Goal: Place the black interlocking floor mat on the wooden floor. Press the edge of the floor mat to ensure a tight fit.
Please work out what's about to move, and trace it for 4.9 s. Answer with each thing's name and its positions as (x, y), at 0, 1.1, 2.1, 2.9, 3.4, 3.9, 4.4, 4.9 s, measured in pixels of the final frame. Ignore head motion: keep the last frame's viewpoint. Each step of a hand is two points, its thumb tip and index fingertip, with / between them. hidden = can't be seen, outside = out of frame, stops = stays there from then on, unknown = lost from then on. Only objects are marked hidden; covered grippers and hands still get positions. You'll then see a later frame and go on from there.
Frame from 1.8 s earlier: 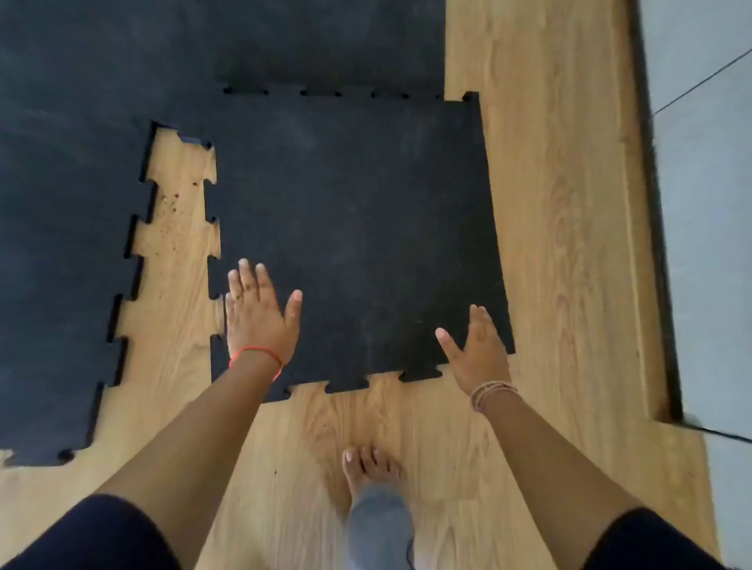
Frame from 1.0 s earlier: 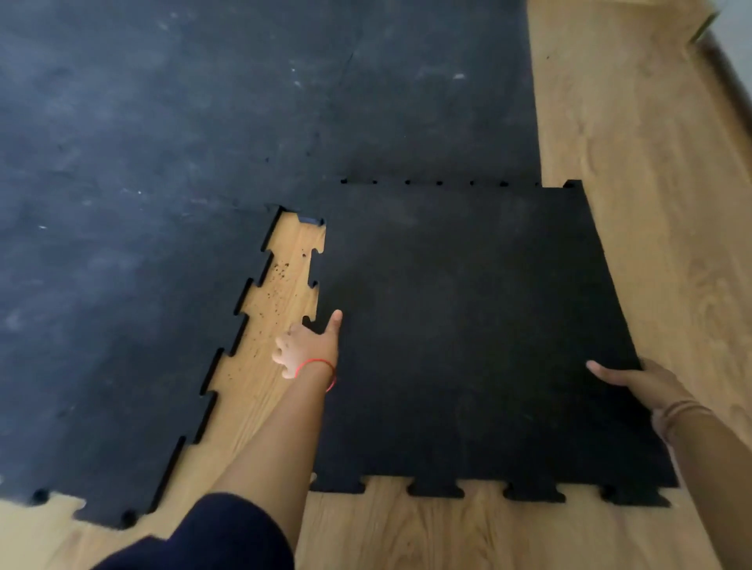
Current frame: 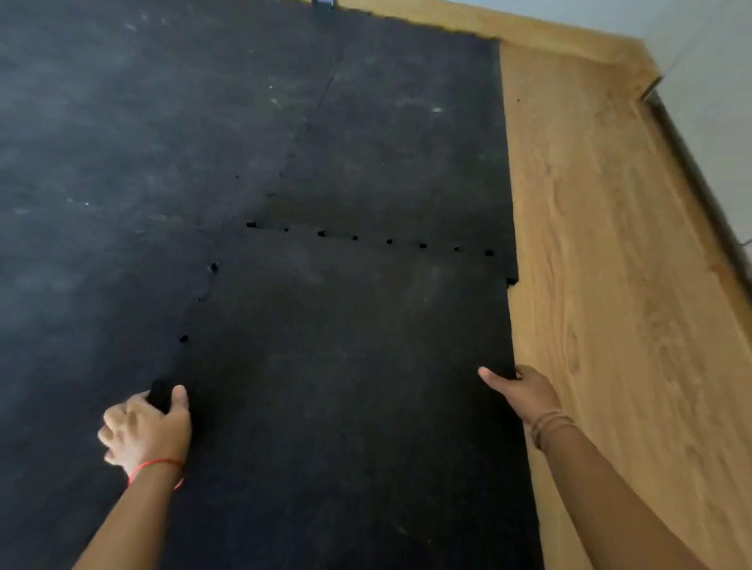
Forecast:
black interlocking floor mat tile: (350, 397) (362, 391) (363, 392) (342, 407) (326, 429) (336, 426) (323, 397) (314, 416)
left hand: (176, 389)/(145, 398) (227, 357)/(162, 377) (196, 451)/(104, 464) (140, 501)/(94, 525) (188, 456)/(112, 443) (158, 457)/(110, 445) (144, 478)/(140, 485) (95, 567)/outside
right hand: (476, 366)/(506, 369) (478, 309)/(501, 344) (416, 266)/(453, 243) (403, 271)/(432, 251) (281, 314)/(308, 251) (267, 335)/(291, 276) (288, 261)/(331, 225) (157, 414)/(151, 361)

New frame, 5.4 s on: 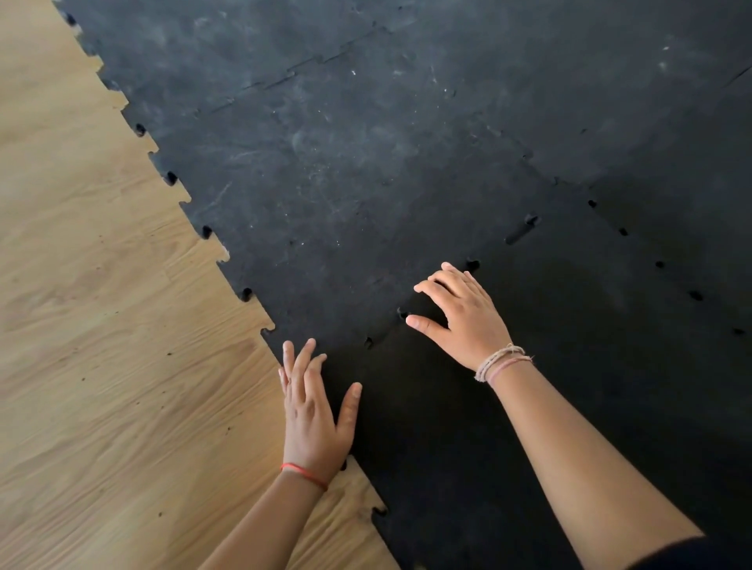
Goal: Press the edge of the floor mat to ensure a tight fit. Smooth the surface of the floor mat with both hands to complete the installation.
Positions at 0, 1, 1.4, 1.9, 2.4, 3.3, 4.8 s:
left hand: (353, 385)/(327, 358) (354, 372)/(341, 344) (368, 386)/(353, 345) (390, 396)/(365, 355) (461, 345)/(442, 309) (511, 290)/(502, 242) (571, 259)/(546, 234)
right hand: (410, 315)/(418, 290) (407, 320)/(428, 271) (408, 352)/(421, 295) (419, 362)/(414, 298) (469, 304)/(486, 252) (498, 287)/(531, 233) (563, 256)/(617, 219)

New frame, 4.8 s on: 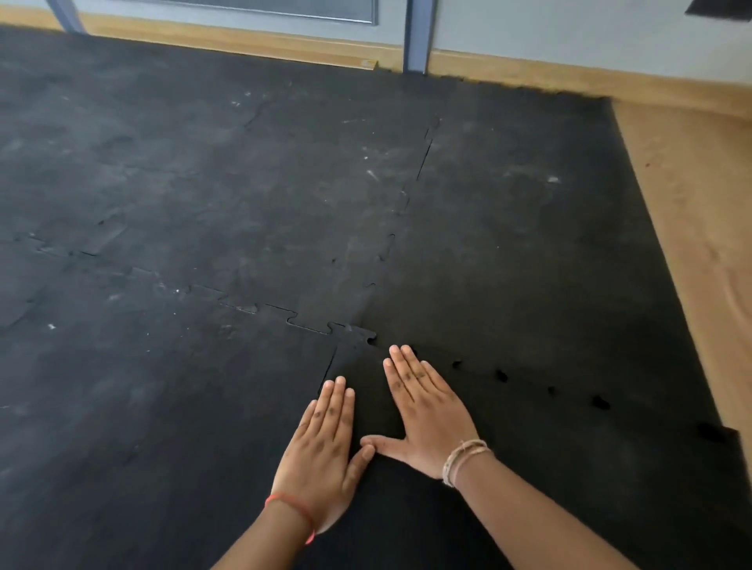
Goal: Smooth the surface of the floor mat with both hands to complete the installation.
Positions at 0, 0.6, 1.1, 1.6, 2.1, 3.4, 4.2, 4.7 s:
left hand: (372, 432)/(345, 397) (381, 382)/(363, 340) (342, 433)/(304, 384) (333, 437)/(308, 383) (336, 428)/(307, 382) (452, 398)/(442, 351) (547, 437)/(538, 382) (601, 460)/(582, 399)
right hand: (364, 430)/(394, 350) (410, 385)/(434, 370) (376, 415)/(381, 356) (370, 412)/(371, 356) (338, 451)/(337, 363) (471, 437)/(504, 377) (575, 461)/(601, 398) (619, 475)/(656, 421)

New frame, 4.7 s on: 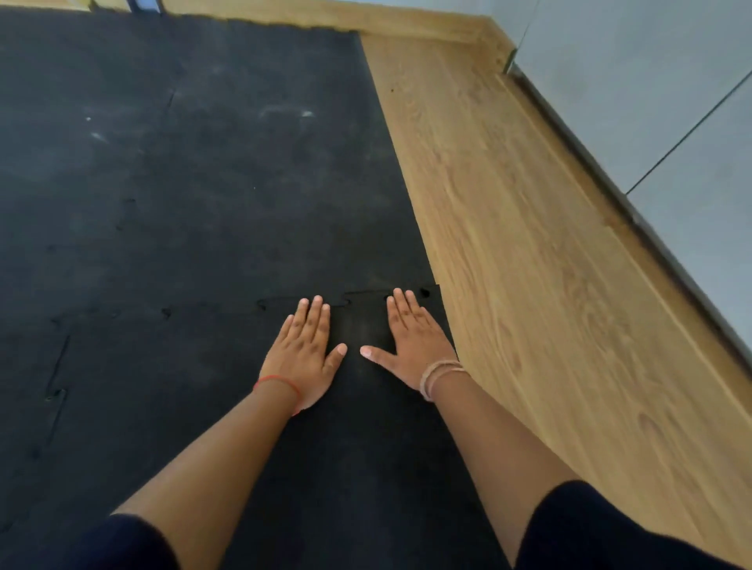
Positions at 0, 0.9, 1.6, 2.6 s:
left hand: (342, 337)/(324, 296) (391, 323)/(380, 283) (293, 331)/(281, 292) (126, 340)/(105, 297)
right hand: (359, 344)/(388, 293) (384, 358)/(430, 287) (371, 343)/(396, 295) (202, 356)/(228, 293)

